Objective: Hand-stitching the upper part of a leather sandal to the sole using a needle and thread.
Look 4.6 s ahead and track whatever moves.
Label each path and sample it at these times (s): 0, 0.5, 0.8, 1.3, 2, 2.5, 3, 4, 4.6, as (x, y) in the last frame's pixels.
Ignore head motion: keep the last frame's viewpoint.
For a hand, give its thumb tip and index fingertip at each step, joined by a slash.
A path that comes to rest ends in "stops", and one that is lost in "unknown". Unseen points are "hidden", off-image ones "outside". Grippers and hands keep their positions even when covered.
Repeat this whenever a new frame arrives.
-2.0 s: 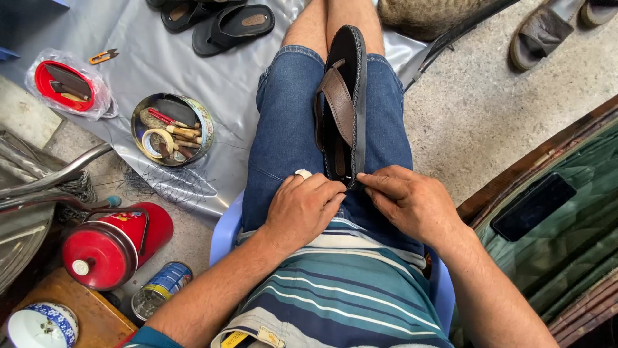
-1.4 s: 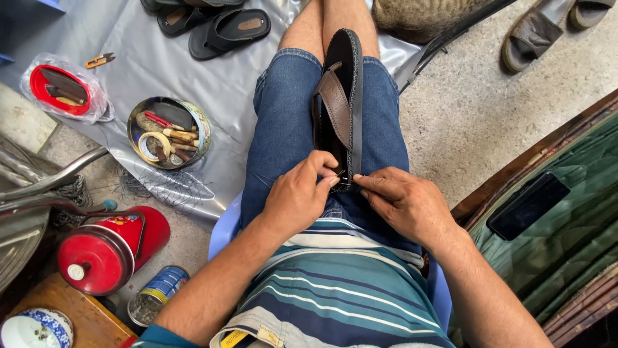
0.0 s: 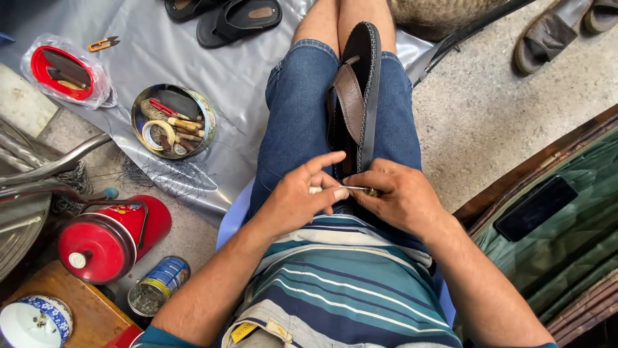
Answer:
wooden-handled stitching awl: (370, 191) (387, 187) (396, 185) (404, 181) (404, 187) (382, 171) (374, 177) (369, 178) (368, 177)
thin stitching thread: (345, 189) (391, 175) (353, 180) (353, 179) (362, 183) (300, 160) (282, 169) stops
left hand: (339, 193)/(342, 154) (334, 185)/(340, 171) (328, 193)/(337, 182) (307, 194)/(330, 201) (353, 190)/(354, 158) (154, 122)/(123, 110) (359, 188)/(355, 179) stops
right hand: (352, 193)/(348, 182) outside (373, 182)/(373, 165) (378, 182)/(375, 175) (377, 191)/(378, 190) (401, 184)/(373, 162) (388, 183)/(369, 174) (389, 189)/(366, 177) (379, 188)/(367, 178)

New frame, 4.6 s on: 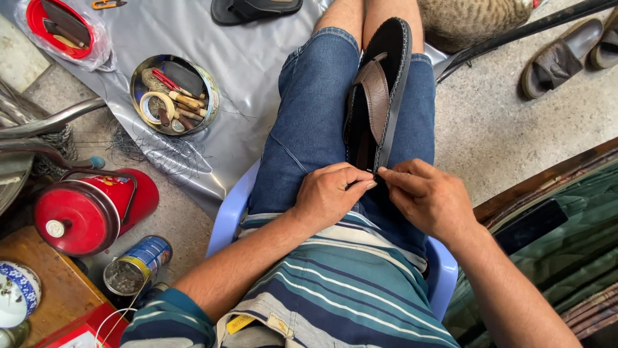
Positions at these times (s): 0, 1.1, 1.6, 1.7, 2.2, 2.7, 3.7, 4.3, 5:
black flip-flop with brown leather strap: (377, 95) (374, 110) (374, 109) (375, 109) (376, 108) (374, 109) (374, 112) stops
wooden-handled stitching awl: (381, 175) (379, 193) (417, 194) (410, 193) (424, 195) (377, 204) (400, 188) (406, 192) (416, 200)
thin stitching thread: (294, 159) (282, 168) (390, 190) (385, 189) (383, 189) (349, 191) (365, 188) (373, 194) (376, 193)
left hand: (369, 182)/(374, 176) (358, 179)/(366, 169) (366, 187)/(387, 168) (363, 186)/(385, 167) (356, 194)/(382, 170) (346, 209)/(356, 169) (349, 198)/(354, 192) (335, 255)/(346, 265) (359, 202)/(368, 172)
right hand: (391, 187)/(380, 175) (388, 202)/(374, 187) (433, 218)/(409, 189) (426, 211)/(405, 182) (399, 190)/(395, 189) (357, 204)/(352, 193) (380, 183)/(383, 177) (385, 190)/(387, 186) (391, 201)/(393, 200)

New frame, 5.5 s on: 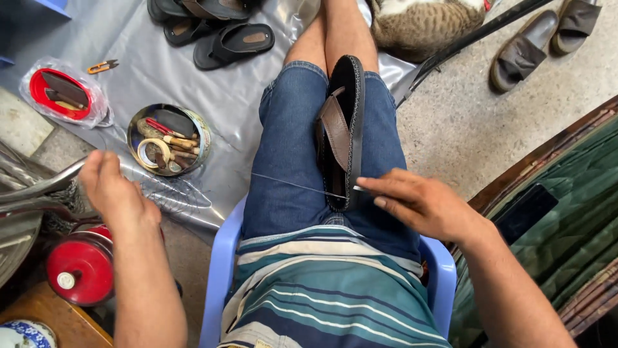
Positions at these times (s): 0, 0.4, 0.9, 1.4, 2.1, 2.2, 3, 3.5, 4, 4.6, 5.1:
wooden-handled stitching awl: (365, 189) (359, 193) (359, 191) (358, 192) (359, 197) (356, 197) (358, 197) (390, 192) (393, 196) (393, 185) (404, 159)
thin stitching thread: (290, 184) (273, 179) (272, 185) (271, 187) (272, 189) (270, 189) (341, 199) (367, 195) (356, 197) (350, 192) (344, 182)
left hand: (111, 159)/(99, 152) (342, 209)/(342, 188) (346, 201)/(343, 196) (347, 199)/(347, 197) (348, 203)/(350, 199) (344, 205)/(347, 201) (340, 207)/(345, 191) (340, 196)/(356, 181) (339, 215)/(343, 177) (332, 205)/(333, 176) (318, 187)/(324, 177)
right hand: (381, 205)/(357, 181) (369, 197)/(353, 191) (375, 196)/(355, 191) (371, 200)/(357, 192) (367, 202)/(357, 194) (365, 203)/(355, 195) (364, 203)/(355, 193) (410, 205)/(384, 188) (372, 201)/(373, 204) (375, 188)/(375, 196) (383, 156)/(384, 150)

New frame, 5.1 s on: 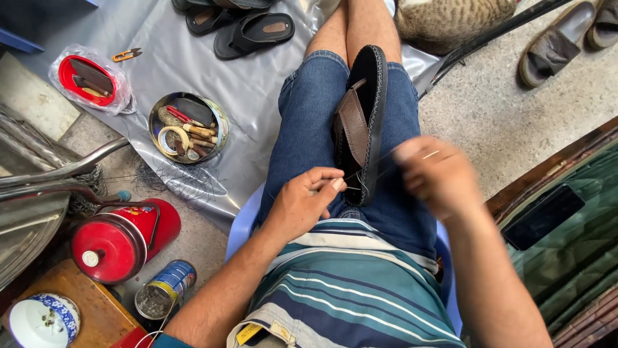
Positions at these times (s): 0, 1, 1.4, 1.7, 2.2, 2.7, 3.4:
wooden-handled stitching awl: (425, 158) (401, 186) (399, 188) (406, 195) (415, 176) (384, 189) (381, 187)
thin stitching thread: (362, 178) (365, 192) (368, 189) (368, 193) (308, 175) (356, 194) (293, 180)
left hand: (336, 182)/(343, 173) (313, 211)/(330, 225) (354, 188)/(360, 176) (351, 191)/(355, 169) (182, 141)/(182, 132) (364, 205)/(363, 189) (367, 196)/(365, 192)
right hand: (403, 154)/(405, 148) (384, 188)/(382, 183) (382, 191)/(382, 187) (383, 199)/(390, 202) (421, 186)/(399, 168) (389, 195)/(375, 185) (396, 197)/(375, 187)

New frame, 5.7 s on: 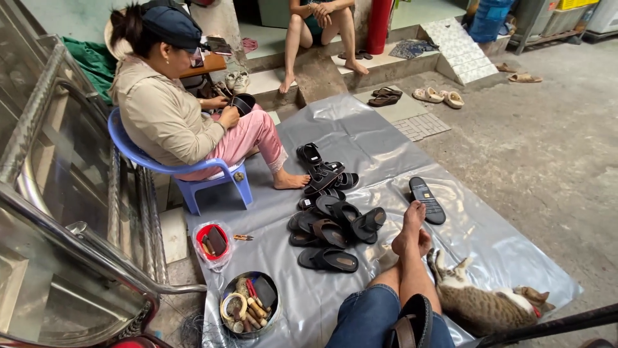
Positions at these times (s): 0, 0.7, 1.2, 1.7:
black flip-flop with brown leather strap: (411, 324) (416, 325) (450, 308) (448, 308)
right hand: (408, 200)/(416, 204) (419, 313)/(426, 286) (487, 319)/(496, 308) (488, 333)/(504, 315)

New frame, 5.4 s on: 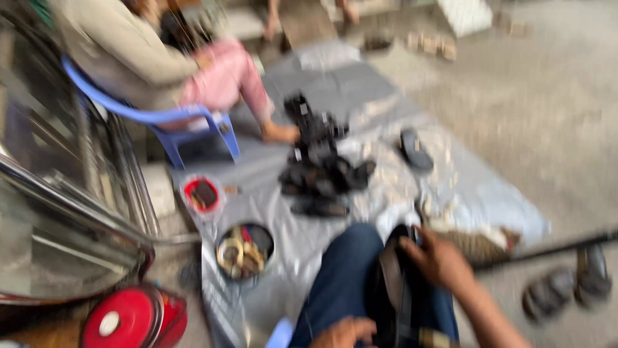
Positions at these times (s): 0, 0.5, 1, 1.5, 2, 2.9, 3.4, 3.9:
black flip-flop with brown leather strap: (398, 285) (397, 271) (393, 280) (399, 246) (399, 246) (398, 263) stops
wooden-handled stitching awl: (430, 337) (430, 337) (430, 337) hidden hidden (408, 324) (405, 324) (432, 327)
thin stitching thread: hidden hidden (368, 317) (380, 302) (406, 315) (396, 324) (389, 321) (408, 323)
left hand: outside/(373, 330) (361, 322)/(368, 321) (349, 282)/(354, 275) (347, 256)/(359, 228) (387, 303)/(390, 278) (387, 324)/(392, 324) (387, 331)/(390, 312) (382, 322)/(402, 314)
right hand: (405, 243)/(413, 225) (414, 255)/(417, 226) (400, 258)/(401, 239) (380, 277)/(385, 268) (404, 305)/(406, 296) (417, 337)/(404, 326) (413, 336)/(401, 322) (441, 346)/(423, 312)

